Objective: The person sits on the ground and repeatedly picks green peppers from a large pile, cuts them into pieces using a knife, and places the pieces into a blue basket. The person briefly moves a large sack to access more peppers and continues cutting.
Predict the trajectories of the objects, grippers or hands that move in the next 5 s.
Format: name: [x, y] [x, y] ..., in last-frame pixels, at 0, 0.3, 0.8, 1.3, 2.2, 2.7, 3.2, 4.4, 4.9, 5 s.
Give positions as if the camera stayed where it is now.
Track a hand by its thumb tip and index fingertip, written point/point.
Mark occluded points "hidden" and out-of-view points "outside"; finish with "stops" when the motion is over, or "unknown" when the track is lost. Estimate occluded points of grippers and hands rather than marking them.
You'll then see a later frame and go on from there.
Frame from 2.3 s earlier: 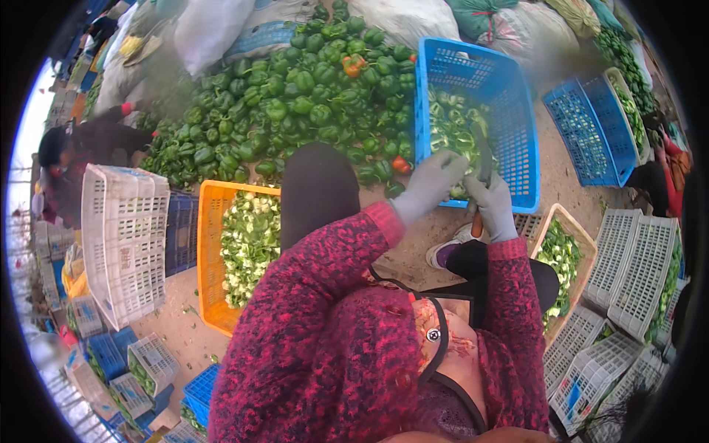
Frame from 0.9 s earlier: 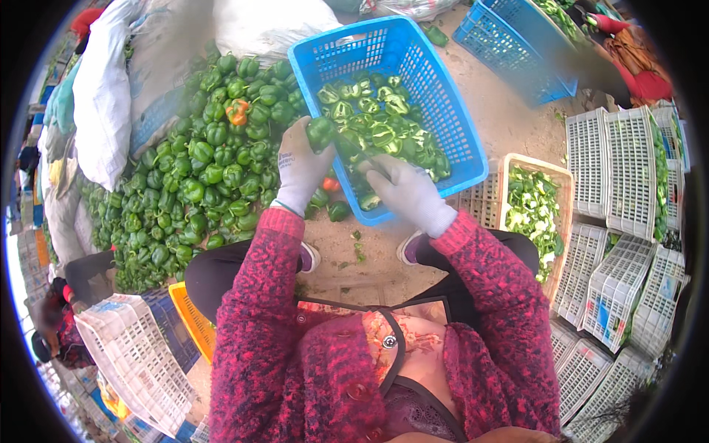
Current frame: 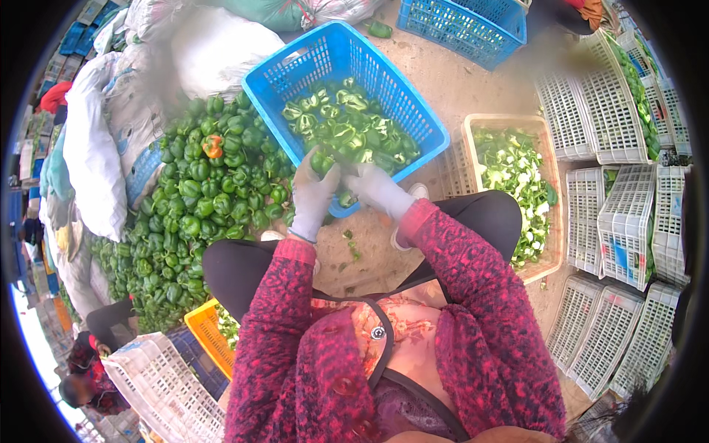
curved knife with orange handle: [348, 174] [369, 161] [368, 162] [369, 166] [563, 175] [498, 164] [542, 340] [381, 145] [352, 156] [345, 162]
orange-red bell pepper: [213, 146] [213, 146] [213, 146] [213, 146] [212, 146] [247, 67] [550, 319] hidden hidden hidden
green bell pepper: [322, 163] [316, 154] [342, 148] [354, 172] hidden hidden hidden hidden hidden hidden
left hand: [336, 166]/[318, 149] [315, 152]/[319, 142] [341, 154]/[351, 140] [359, 163]/[356, 165] [213, 137]/[203, 150] [249, 76]/[245, 61] [573, 320]/[594, 285] [255, 137]/[262, 134] [253, 157]/[251, 141] [256, 159]/[252, 140]
right hand: [345, 179]/[342, 183] [359, 167]/[358, 169] [347, 159]/[349, 163] [360, 177]/[367, 165] [556, 162]/[564, 161] [491, 158]/[486, 135] [557, 339]/[553, 322] [380, 158]/[371, 162] [351, 171]/[348, 160] [343, 172]/[340, 158]

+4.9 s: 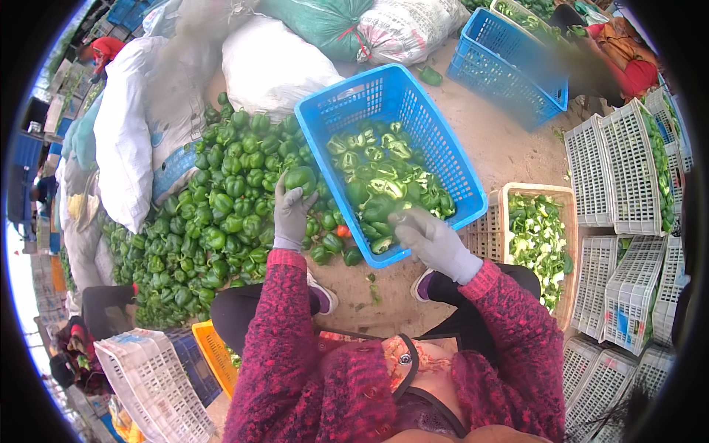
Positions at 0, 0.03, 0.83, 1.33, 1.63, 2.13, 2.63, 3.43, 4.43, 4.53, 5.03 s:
curved knife with orange handle: [403, 216] [397, 221] [394, 229] [410, 200] [439, 194] [400, 207] [409, 206] [433, 192] [591, 243] [595, 261] [469, 216]
green bell pepper: [300, 181] [305, 181] [362, 203] [374, 206] [378, 209] [387, 213] [390, 218] [395, 203] [388, 196] [383, 199] hidden
left hand: [297, 190]/[297, 172] [302, 195]/[299, 172] [367, 216]/[359, 190] [364, 220]/[370, 188] [368, 223]/[376, 187] [396, 218]/[379, 181] [389, 204]/[380, 185] [379, 192]/[392, 193] [364, 183]/[387, 179] [353, 189]/[364, 188] [305, 183]/[287, 172]
right hand: [401, 232]/[397, 218] [394, 232]/[391, 215] [389, 239]/[393, 226] [415, 205]/[399, 216] [421, 200]/[419, 195] [389, 215]/[399, 209] [393, 219]/[397, 220] [423, 197]/[418, 204] [580, 246]/[581, 249] [587, 255]/[587, 257] [463, 225]/[457, 220]

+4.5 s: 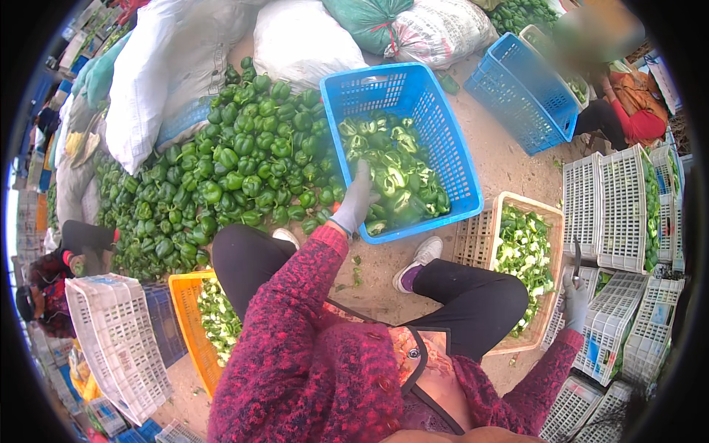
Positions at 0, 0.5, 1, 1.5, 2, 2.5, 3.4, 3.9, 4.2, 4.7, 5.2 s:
curved knife with orange handle: [576, 278] [469, 206] [404, 193] [406, 218] [403, 201] [421, 190] [425, 197] [573, 232] [570, 311] [570, 231] [398, 206]
green bell pepper: hidden [305, 143] [333, 138] [376, 176] [380, 175] [400, 188] [401, 200] [399, 178] hidden hidden hidden
green bell pepper: hidden hidden hidden hidden hidden hidden hidden hidden hidden [277, 140] [377, 197]
left hand: [362, 164]/[371, 168] [312, 156]/[296, 142] [341, 154]/[326, 127] [379, 189]/[365, 143] [387, 188]/[373, 148] [405, 208]/[412, 170] [400, 188]/[403, 191] [390, 167]/[377, 150] [277, 147]/[267, 142] [285, 151]/[280, 139] [358, 177]/[383, 198]
right hand: [570, 271]/[569, 274] [463, 212]/[455, 210] [394, 202]/[402, 182] [395, 229]/[403, 211] [392, 203]/[393, 215] [410, 192]/[409, 198] [410, 201]/[406, 201] [557, 231]/[554, 227] [575, 296]/[571, 300] [559, 227]/[557, 221] [376, 210]/[390, 182]

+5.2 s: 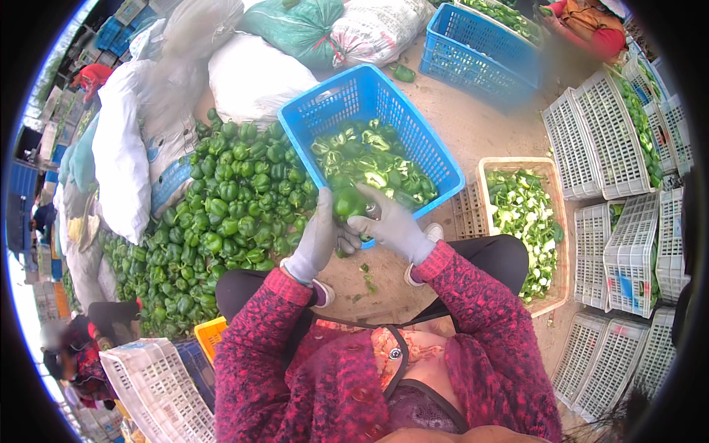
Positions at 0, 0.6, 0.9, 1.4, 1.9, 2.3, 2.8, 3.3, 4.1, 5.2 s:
curved knife with orange handle: [370, 207] [382, 204] [381, 210] [381, 201] [392, 191] [395, 195] [394, 195] [478, 168] [522, 166] [386, 200]
green bell pepper: [350, 204] [356, 187] [359, 192] [360, 199] [373, 191] [369, 187] [377, 211] [361, 196] hidden hidden
green bell pepper: hidden hidden hidden hidden hidden hidden hidden hidden [291, 157] [362, 181]
left hand: [326, 192]/[358, 204] [335, 175]/[358, 173] [342, 180]/[361, 180] [344, 189]/[363, 185] [372, 201]/[368, 173] [371, 188]/[373, 183] [378, 212]/[382, 209] [363, 189]/[368, 187] [301, 163]/[284, 153] [374, 195]/[355, 181]
right hand: [349, 217]/[358, 186] [372, 212]/[381, 207] [371, 212]/[378, 210] [374, 202]/[370, 214] [382, 190]/[377, 197] [381, 196]/[383, 189] [381, 207]/[384, 212] [470, 159]/[463, 159] [508, 167]/[507, 163] [386, 207]/[391, 204]

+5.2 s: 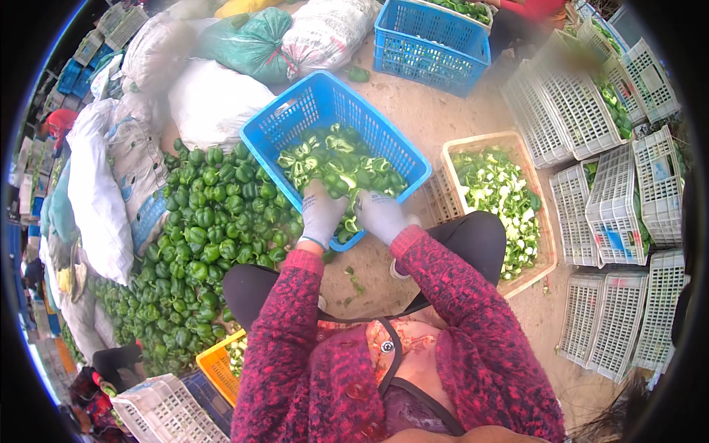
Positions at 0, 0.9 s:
curved knife with orange handle: [357, 199] [380, 178]
left hand: [344, 198]/[324, 187] [349, 200]/[338, 175]
right hand: [357, 207]/[363, 203] [364, 180]/[362, 182]

